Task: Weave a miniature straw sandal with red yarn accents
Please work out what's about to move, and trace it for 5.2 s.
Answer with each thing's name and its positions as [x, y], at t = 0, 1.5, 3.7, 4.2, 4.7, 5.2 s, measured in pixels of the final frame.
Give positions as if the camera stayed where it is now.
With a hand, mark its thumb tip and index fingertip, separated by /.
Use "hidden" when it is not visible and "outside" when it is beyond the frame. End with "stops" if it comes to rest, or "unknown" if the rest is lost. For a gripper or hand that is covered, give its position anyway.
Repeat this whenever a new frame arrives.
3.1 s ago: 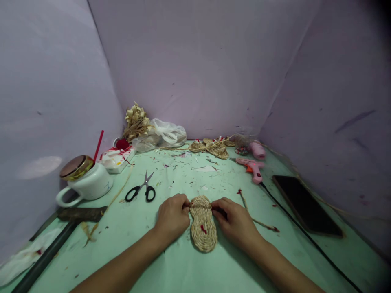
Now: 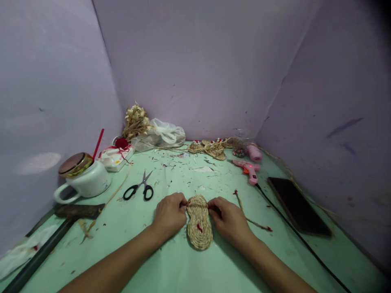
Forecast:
short straw cord with red ends: [198, 206] [199, 207] hidden [207, 200] [209, 202] [208, 204]
long plain straw cord: [175, 150] [175, 150] [158, 139] [138, 109] outside outside
right hand: [212, 211]/[207, 209] [213, 211]/[208, 209] [172, 143]/[171, 142] [159, 117]/[156, 122] [141, 52]/[135, 61] [242, 41]/[238, 47]

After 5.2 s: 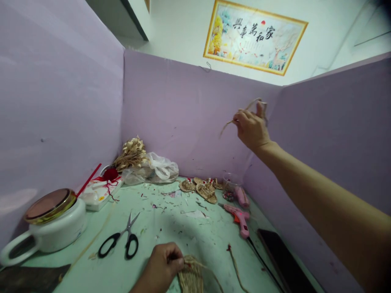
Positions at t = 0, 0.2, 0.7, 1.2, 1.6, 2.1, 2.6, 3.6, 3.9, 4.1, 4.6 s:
short straw cord with red ends: [204, 267] [204, 266] [210, 273] [196, 271] [197, 268] [199, 268] [199, 266] [199, 274] [200, 275] [199, 277] [200, 271]
long plain straw cord: [252, 104] [287, 102] [212, 201] [236, 252] [241, 257] [241, 256] [241, 257] [241, 239] [219, 230] [217, 195] [193, 199]
left hand: [181, 263]/[181, 267] [182, 261]/[182, 266] [183, 261]/[178, 265] [179, 259]/[174, 261] [177, 258]/[177, 256] [179, 254]/[179, 255] [182, 256]/[178, 255] [179, 260]/[178, 260] stops
right hand: [236, 119]/[233, 121] [260, 116]/[259, 118] [217, 208]/[217, 210] [199, 260]/[199, 261] [201, 259]/[201, 261] [203, 260]/[202, 262] [204, 256]/[200, 260] [212, 253]/[205, 251] [214, 237]/[209, 236] [205, 204]/[202, 202] [199, 253]/[197, 246]

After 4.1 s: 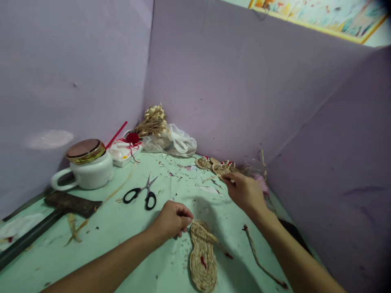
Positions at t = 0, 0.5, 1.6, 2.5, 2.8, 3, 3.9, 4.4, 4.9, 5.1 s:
short straw cord with red ends: [211, 238] [212, 233] [206, 228] stops
long plain straw cord: [235, 176] [208, 175] stops
left hand: [191, 220]/[192, 220] [191, 220]/[193, 220] [190, 227]/[191, 231] [189, 228]/[190, 232] [189, 229]/[190, 232] [189, 229]/[190, 233] [191, 229]/[194, 232] stops
right hand: [226, 179]/[221, 177] [214, 219]/[211, 213] [220, 237]/[213, 234] [222, 237]/[214, 232] [222, 239]/[212, 233] stops

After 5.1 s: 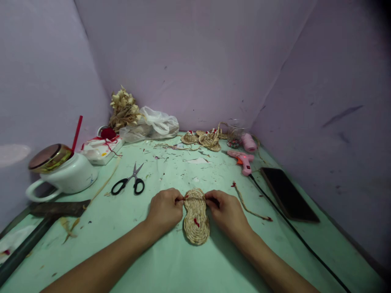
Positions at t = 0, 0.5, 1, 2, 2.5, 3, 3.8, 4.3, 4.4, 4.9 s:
woven straw sandal sole: [196, 216] [196, 216] [196, 216] [190, 240] [191, 237] [197, 233] [200, 246] [199, 244] [198, 247] [196, 255]
short straw cord with red ends: [195, 198] [195, 199] [196, 199] [217, 226] [231, 227] [222, 241] [219, 256] [223, 250] [223, 251] [229, 265]
left hand: [180, 201]/[183, 204] [180, 201]/[183, 203] [181, 201]/[184, 203] [195, 211]/[196, 211] [197, 214]/[195, 205] [200, 216]/[197, 212] [192, 229]/[197, 224] [194, 224]/[194, 220] [194, 225]/[193, 220] [189, 229]/[191, 228]
right hand: [209, 201]/[202, 199] [209, 201]/[203, 200] [209, 202]/[203, 202] [202, 210]/[201, 205] [206, 200]/[207, 200] [198, 217]/[201, 212] [201, 223]/[200, 219] [197, 223]/[197, 220] [196, 223]/[197, 220] [196, 234]/[195, 225]

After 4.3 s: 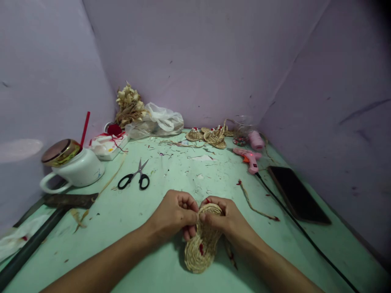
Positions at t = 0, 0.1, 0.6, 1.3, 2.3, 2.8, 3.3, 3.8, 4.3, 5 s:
woven straw sandal sole: [203, 239] [203, 242] [200, 250] [206, 254] [207, 255] [205, 248] [204, 249] [204, 252] [204, 239] [201, 237]
short straw cord with red ends: [228, 247] [228, 248] [233, 261] [229, 257] [232, 261] [227, 249] [235, 251] [232, 254] [229, 247] [229, 247]
left hand: [198, 220]/[199, 215] [198, 220]/[198, 216] [193, 224]/[196, 223] [194, 227]/[196, 225] [197, 224]/[197, 222] [194, 221]/[196, 218] [194, 221]/[195, 220] [198, 225]/[193, 220] [194, 217]/[196, 212] [194, 216]/[197, 209]
right hand: [201, 219]/[202, 216] [200, 219]/[201, 216] [201, 229]/[199, 221] [200, 226]/[200, 210] [202, 222]/[211, 213] [201, 221]/[210, 208] [196, 224]/[200, 207] [197, 225]/[205, 211] [200, 213]/[213, 207] [201, 211]/[211, 203]

